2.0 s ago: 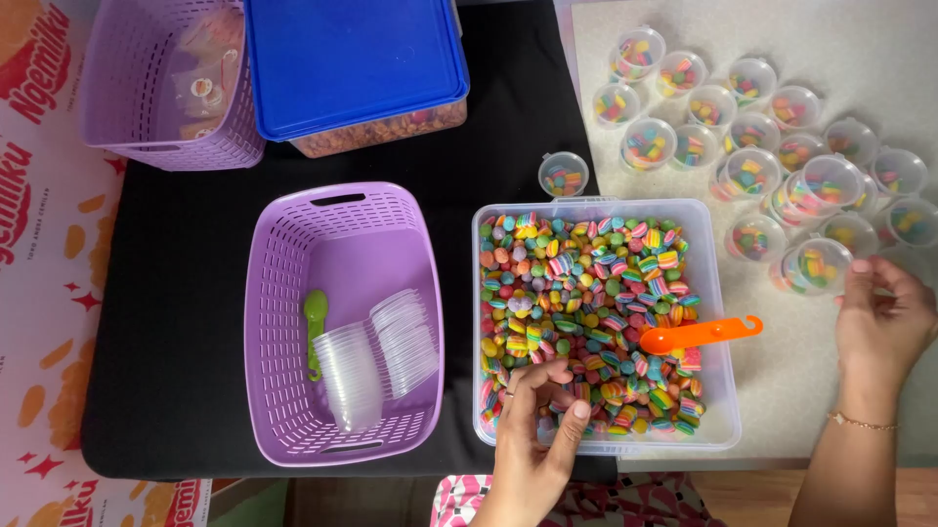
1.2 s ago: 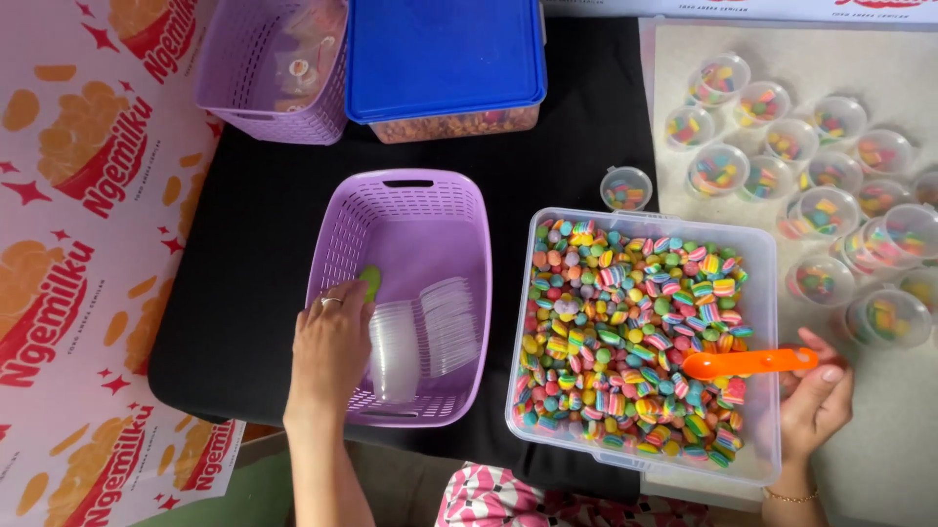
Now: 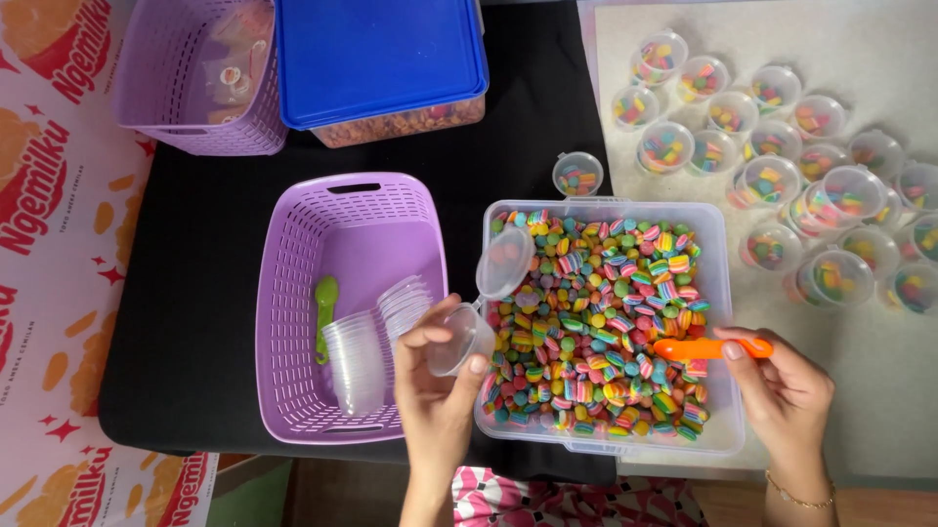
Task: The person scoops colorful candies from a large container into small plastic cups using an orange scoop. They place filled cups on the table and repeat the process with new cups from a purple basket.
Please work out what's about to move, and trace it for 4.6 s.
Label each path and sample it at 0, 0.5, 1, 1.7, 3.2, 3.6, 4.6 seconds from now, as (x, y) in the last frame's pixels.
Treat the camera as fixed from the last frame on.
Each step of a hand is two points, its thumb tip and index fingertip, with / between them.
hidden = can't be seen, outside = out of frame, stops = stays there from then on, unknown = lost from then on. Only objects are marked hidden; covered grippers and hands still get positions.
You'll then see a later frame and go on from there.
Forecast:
orange plastic scoop: (712, 348) (691, 350) (665, 346) (646, 352) (669, 333) (692, 338) (660, 332)
small clear lidded cup: (459, 338) (466, 337) (491, 334) (495, 335) (551, 351) (534, 348) (536, 348)
left hand: (480, 358)/(450, 336) (508, 342)/(437, 303) (536, 343)/(477, 307) (540, 351)/(481, 302) (595, 381)/(541, 315) (575, 373)/(518, 314) (579, 371)/(530, 323)
right hand: (732, 347)/(723, 335) (705, 362)/(698, 342) (681, 366)/(667, 341) (671, 346)/(652, 339) (704, 353)/(702, 333) (716, 343)/(707, 333) (693, 325)/(674, 322)

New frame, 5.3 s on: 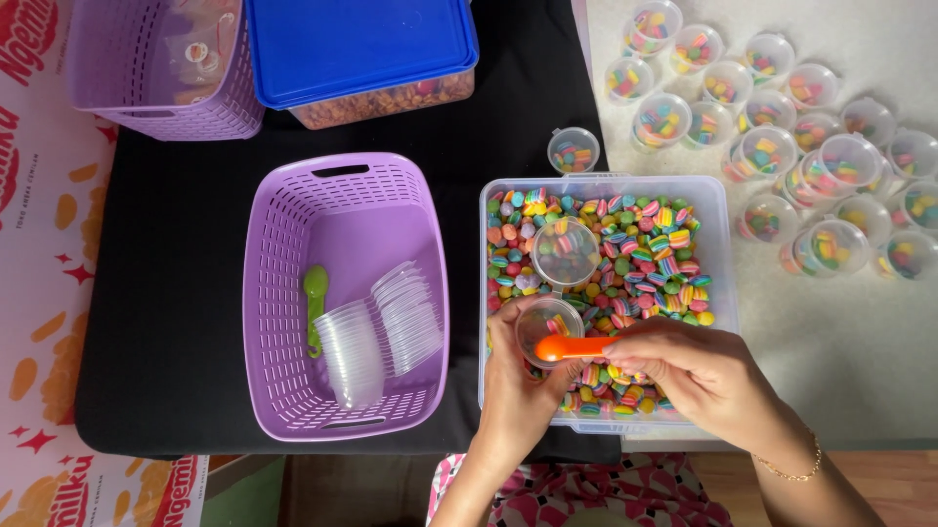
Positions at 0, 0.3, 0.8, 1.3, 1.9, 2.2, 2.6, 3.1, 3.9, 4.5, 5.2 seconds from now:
orange plastic scoop: (589, 347) (673, 295) (662, 317) (624, 319) (651, 310) (635, 306) (639, 299) (675, 282) (605, 275) (625, 274) (596, 323)
small clear lidded cup: (548, 331) (533, 327) (527, 327) (530, 326) (530, 327) (538, 327) (539, 327) (530, 324) stops
left hand: (587, 356)/(542, 304) (576, 345)/(524, 299) (571, 344)/(514, 292) (572, 343)/(517, 293) (572, 344)/(518, 294) (580, 347)/(527, 293) (580, 347)/(531, 295) (571, 343)/(517, 292) stops
right hand: (635, 358)/(611, 352) (713, 300)/(696, 289) (695, 309)/(677, 305) (666, 318)/(634, 305) (680, 287)/(659, 298) (672, 302)/(651, 290) (681, 314)/(663, 292) (702, 279)/(691, 274) (631, 265)/(613, 268) (656, 272)/(636, 263) (620, 319)/(603, 316)

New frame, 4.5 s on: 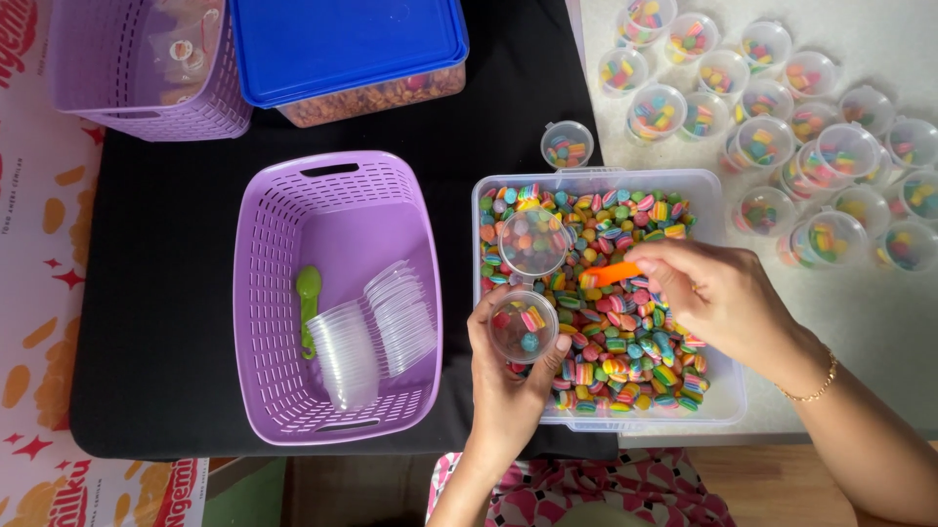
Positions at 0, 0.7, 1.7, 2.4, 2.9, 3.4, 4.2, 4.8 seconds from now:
orange plastic scoop: (619, 271) (590, 320) (575, 325) (604, 315) (582, 330) (583, 339) (603, 296) (673, 243)
right hand: (650, 268)/(630, 259) (614, 316)/(597, 313) (636, 332)/(604, 323) (666, 311)/(628, 307) (621, 323)/(591, 320) (590, 310)/(586, 328) (640, 282)/(612, 276) (711, 240)/(694, 237)

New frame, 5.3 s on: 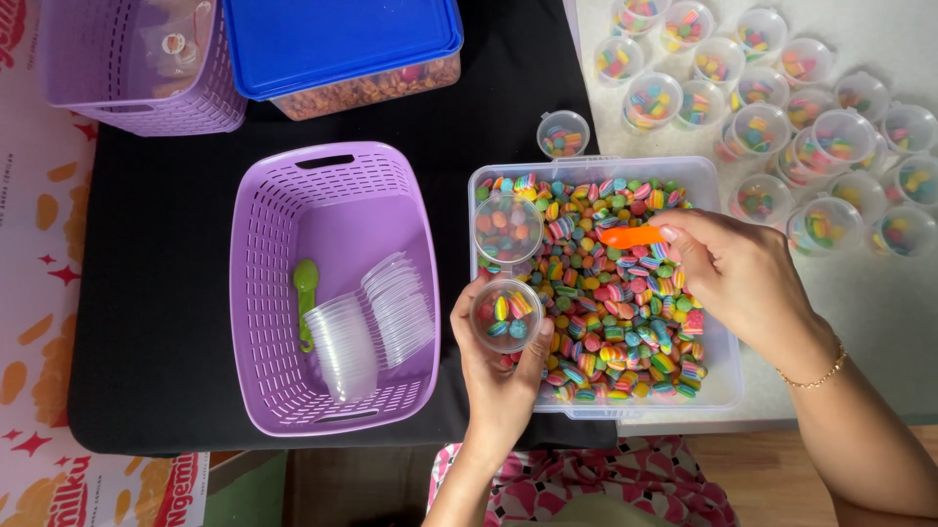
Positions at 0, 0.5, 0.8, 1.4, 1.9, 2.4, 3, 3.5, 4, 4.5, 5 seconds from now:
orange plastic scoop: (642, 236) (563, 221) (553, 216) (536, 221) (545, 219) (539, 216) (525, 221) (540, 209) (513, 208) (509, 208) (539, 211)
left hand: (547, 328)/(486, 281) (542, 327)/(480, 283) (545, 328)/(482, 284) (542, 327)/(479, 282) (543, 325)/(477, 281) (542, 325)/(476, 281) (544, 325)/(477, 281) (544, 327)/(478, 282) (540, 328)/(474, 286) stops
right hand: (688, 237)/(659, 224) (584, 205)/(571, 207) (570, 206)/(558, 205) (551, 214)/(539, 211) (558, 212)/(548, 206) (550, 213)/(539, 201) (546, 221)/(536, 203) (576, 207)/(561, 194) (552, 218)/(531, 201) (553, 216)/(520, 202) (574, 209)/(559, 196)

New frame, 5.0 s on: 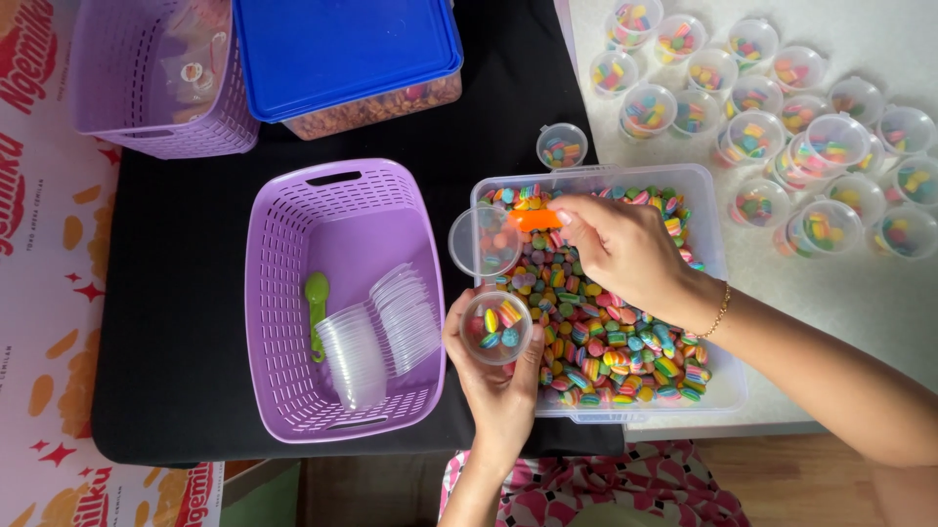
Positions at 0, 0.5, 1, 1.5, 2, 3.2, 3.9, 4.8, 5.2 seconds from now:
orange plastic scoop: (538, 220) (522, 235) (543, 231) (599, 279) (572, 308) (574, 310) (728, 314) stops
small clear lidded cup: (495, 326) (494, 331) (495, 331) (516, 330) (536, 329) (542, 330) (532, 336) (587, 348) (603, 351)
left hand: (538, 334)/(472, 297) (535, 336)/(468, 300) (535, 338)/(469, 300) (558, 343)/(498, 295) (570, 342)/(516, 286) (576, 347)/(529, 289) (571, 350)/(524, 304) (576, 365)/(564, 312) (598, 363)/(585, 321)
right hand: (572, 216)/(556, 204) (557, 230)/(537, 224) (566, 213)/(552, 215) (632, 265)/(609, 260) (639, 315)/(589, 318) (633, 310)/(586, 310) (767, 307)/(754, 305) (606, 382)/(615, 369) (610, 366)/(609, 318)

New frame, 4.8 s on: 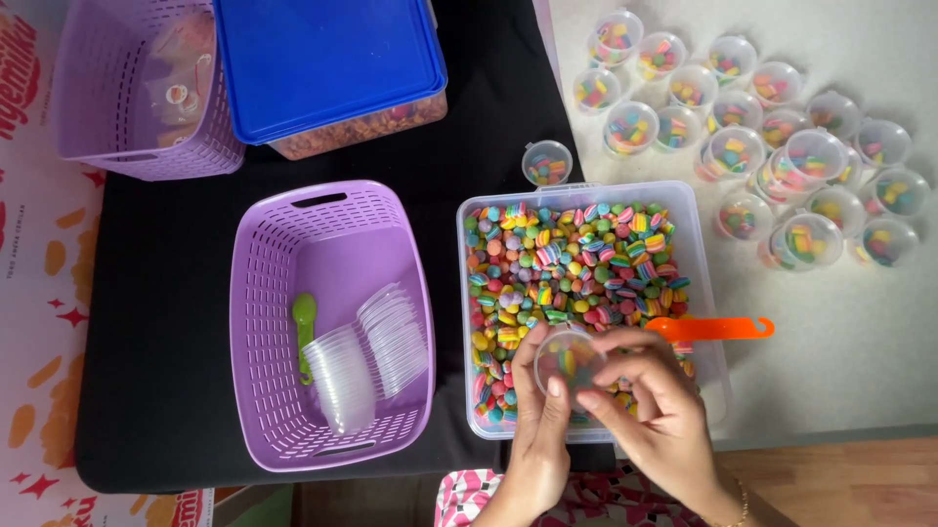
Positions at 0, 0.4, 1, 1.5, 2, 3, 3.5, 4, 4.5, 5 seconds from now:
orange plastic scoop: (708, 328) (708, 328) (708, 328) (708, 328) (708, 328) (708, 328) (709, 331) (667, 345) (522, 334) (519, 341)
small clear lidded cup: (569, 363) (586, 364) (594, 352) (586, 346) (613, 106) (527, 119) stops
small clear lidded cup: hidden hidden hidden hidden hidden hidden (284, 345) (360, 355) (429, 371) (427, 432)
left hand: (557, 381)/(547, 326) (580, 378)/(568, 335) (581, 371)/(574, 336) (596, 386)/(565, 328) (602, 382)/(574, 341) (324, 338)/(316, 326) (311, 341)/(307, 344) (402, 368)/(340, 344) (482, 366)/(404, 340) (477, 427)/(388, 398)
right hand: (588, 396)/(597, 383) (594, 380)/(593, 331) (603, 356)/(592, 318) (609, 360)/(594, 323) (628, 102)/(625, 90) (680, 166)/(677, 149) (735, 323)/(742, 279) (704, 335)/(689, 322) (552, 333)/(538, 313) (538, 308)/(550, 338)

